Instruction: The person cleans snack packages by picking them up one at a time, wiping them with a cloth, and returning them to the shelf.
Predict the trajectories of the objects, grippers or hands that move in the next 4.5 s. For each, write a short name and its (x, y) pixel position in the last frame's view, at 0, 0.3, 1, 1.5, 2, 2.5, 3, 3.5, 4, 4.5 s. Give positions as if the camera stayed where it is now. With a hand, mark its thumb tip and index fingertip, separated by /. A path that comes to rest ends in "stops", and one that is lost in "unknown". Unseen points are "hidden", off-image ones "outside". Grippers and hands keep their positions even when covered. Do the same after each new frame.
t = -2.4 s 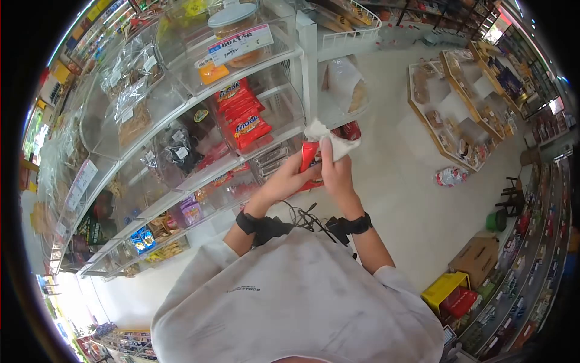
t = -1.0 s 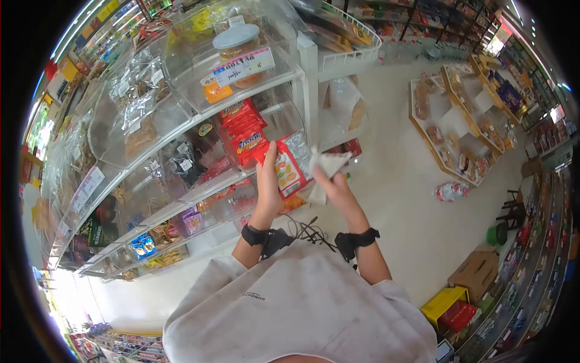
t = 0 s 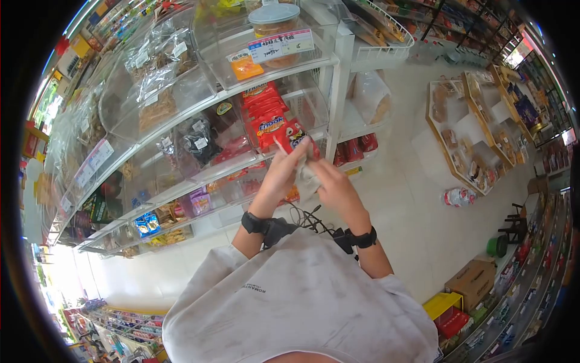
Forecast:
white cloth: (306, 177) (364, 153) (347, 156) (267, 175) (288, 146) (324, 118) (307, 116) (263, 144) (328, 197) (341, 211)
red Enaak snack packet: (293, 142) (308, 145) (285, 166) (263, 184) (259, 159) (294, 111) (267, 124) stops
left hand: (304, 142)/(307, 139) (306, 139)/(308, 133) (281, 157)/(281, 142) (253, 185)/(254, 165) (232, 150)/(241, 146) (254, 157)/(264, 156) (244, 179)/(255, 180) (233, 177)/(239, 177) (237, 174)/(235, 167) (230, 171)/(230, 170)
right hand: (325, 184)/(315, 163) (341, 155)/(344, 146) (338, 150)/(341, 146) (273, 176)/(266, 158) (265, 153)/(273, 142) (306, 119)/(309, 115) (293, 121)/(298, 116) (267, 148)/(265, 131) (327, 195)/(331, 192) (339, 209)/(341, 208)

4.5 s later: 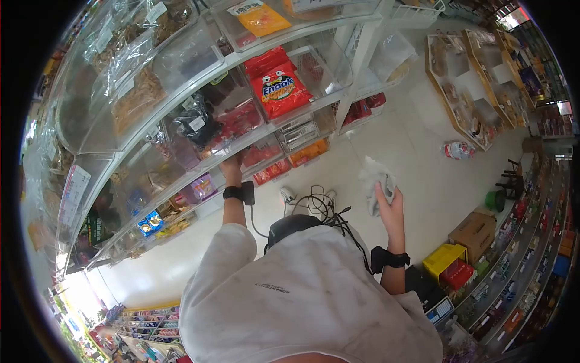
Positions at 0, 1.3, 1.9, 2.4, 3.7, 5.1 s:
white cloth: (378, 185) (420, 163) (392, 136) (389, 145) (374, 152) (285, 187)
red Enaak snack packet: hidden (373, 177) (366, 165) (344, 126) (333, 131) (274, 155)
left hand: (232, 146)/(231, 144) (380, 171)/(380, 161) (368, 140)/(377, 139) (314, 115)/(332, 104) (333, 117)/(352, 118) (253, 140)/(274, 126)
right hand: (377, 184)/(376, 181) (416, 152)/(406, 146) (387, 143)/(381, 124) (404, 127)/(387, 115) (361, 165)/(361, 138) (277, 177)/(266, 140)

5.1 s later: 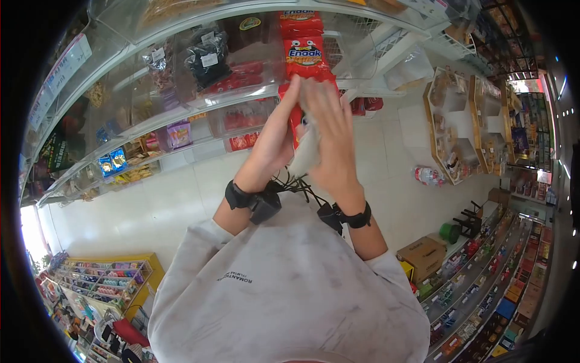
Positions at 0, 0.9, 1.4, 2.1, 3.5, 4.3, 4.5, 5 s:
white cloth: (309, 141) (332, 123) (364, 107) (355, 64) (325, 93) (339, 89) (341, 90) (343, 101)
red Enaak snack packet: (297, 109) (276, 95) (295, 81) (307, 59) stops
left hand: (296, 82)/(310, 81) (243, 64)/(264, 62) (277, 51)/(287, 47) (285, 78)/(275, 65) (335, 89)/(330, 82) (348, 91)/(334, 61) (355, 91)/(346, 67) (332, 96)/(328, 78)
right hand: (302, 128)/(309, 87) (305, 106)/(305, 97) (340, 95)/(334, 89) (339, 65)/(346, 54) (516, 221)/(511, 210) (497, 165)/(496, 104) (365, 117)/(377, 66) (353, 120)/(352, 95)

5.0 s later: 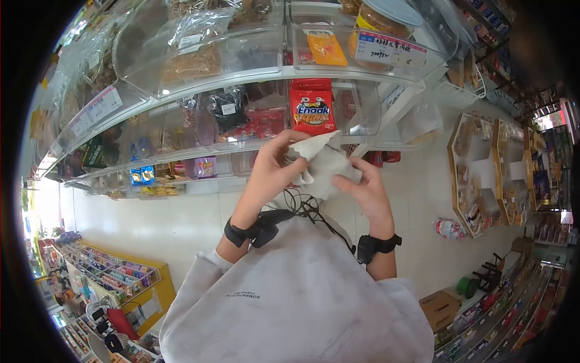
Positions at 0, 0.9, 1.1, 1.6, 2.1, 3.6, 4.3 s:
white cloth: (324, 163) (353, 175) (355, 183) (348, 212) (330, 212) (379, 170) (401, 178)
red Enaak snack packet: hidden hidden hidden hidden hidden (340, 167) (363, 192)
left hand: (310, 159)/(310, 142) (299, 284)/(313, 276) (290, 198)/(292, 193) (251, 154)/(250, 151) (250, 154)/(249, 152) (362, 173)/(369, 163) (381, 164)/(388, 173)
right hand: (333, 181)/(338, 156) (369, 183)/(373, 168) (365, 196)/(367, 181) (357, 214)/(359, 205) (345, 208)/(345, 201) (362, 195)/(382, 164) (389, 193)/(413, 166)

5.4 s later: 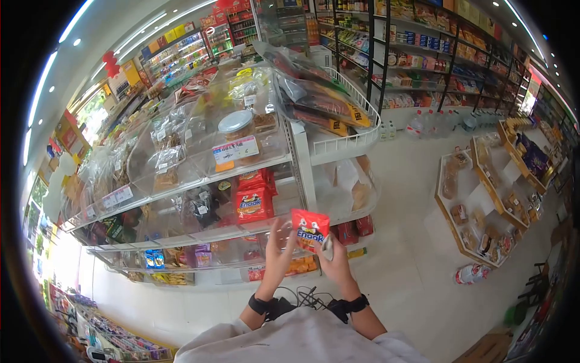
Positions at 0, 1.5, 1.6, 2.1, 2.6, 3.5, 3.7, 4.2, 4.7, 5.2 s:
white cloth: (327, 248) (227, 267) (231, 260) (290, 239) (334, 230) (261, 264) (249, 271) (265, 284) (278, 292) (284, 294)
red Enaak snack packet: (310, 230) (256, 240) (255, 246) (286, 236) (284, 201) stops
left hand: (294, 234)/(281, 217) (223, 237)/(233, 233) (222, 232)/(231, 231) (264, 230)/(263, 218) (278, 189)/(267, 174) (127, 228)/(125, 234) (122, 235)/(115, 229) (107, 252)/(105, 258) (101, 245)/(104, 259) (237, 252)/(244, 255)
right hand: (315, 246)/(319, 233) (232, 266)/(226, 255) (230, 265)/(231, 251) (277, 236)/(282, 235) (331, 225)/(332, 224) (258, 261)/(263, 260) (246, 268)/(252, 267) (261, 281)/(268, 278) (275, 289)/(281, 287) (281, 290)/(289, 288)

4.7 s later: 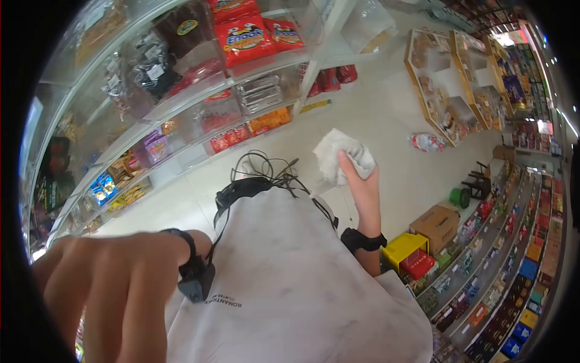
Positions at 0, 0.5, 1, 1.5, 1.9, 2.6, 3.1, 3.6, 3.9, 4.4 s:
white cloth: (343, 156) (344, 157) (325, 183) (314, 168) (284, 119) (300, 91) (229, 77) (241, 85) (296, 104) (244, 100)
red Enaak snack packet: hidden hidden hidden (214, 113) (218, 131) (209, 99) (223, 96) (239, 93) (248, 92) hidden
right hand: (342, 153)/(340, 148) (344, 152)/(345, 147) (326, 171)/(329, 170) (313, 161)/(319, 156) (279, 111)/(279, 112) (274, 97)/(288, 78) (215, 102)/(222, 61) (215, 113)/(215, 80) (276, 95)/(274, 89) (233, 119)/(233, 75)

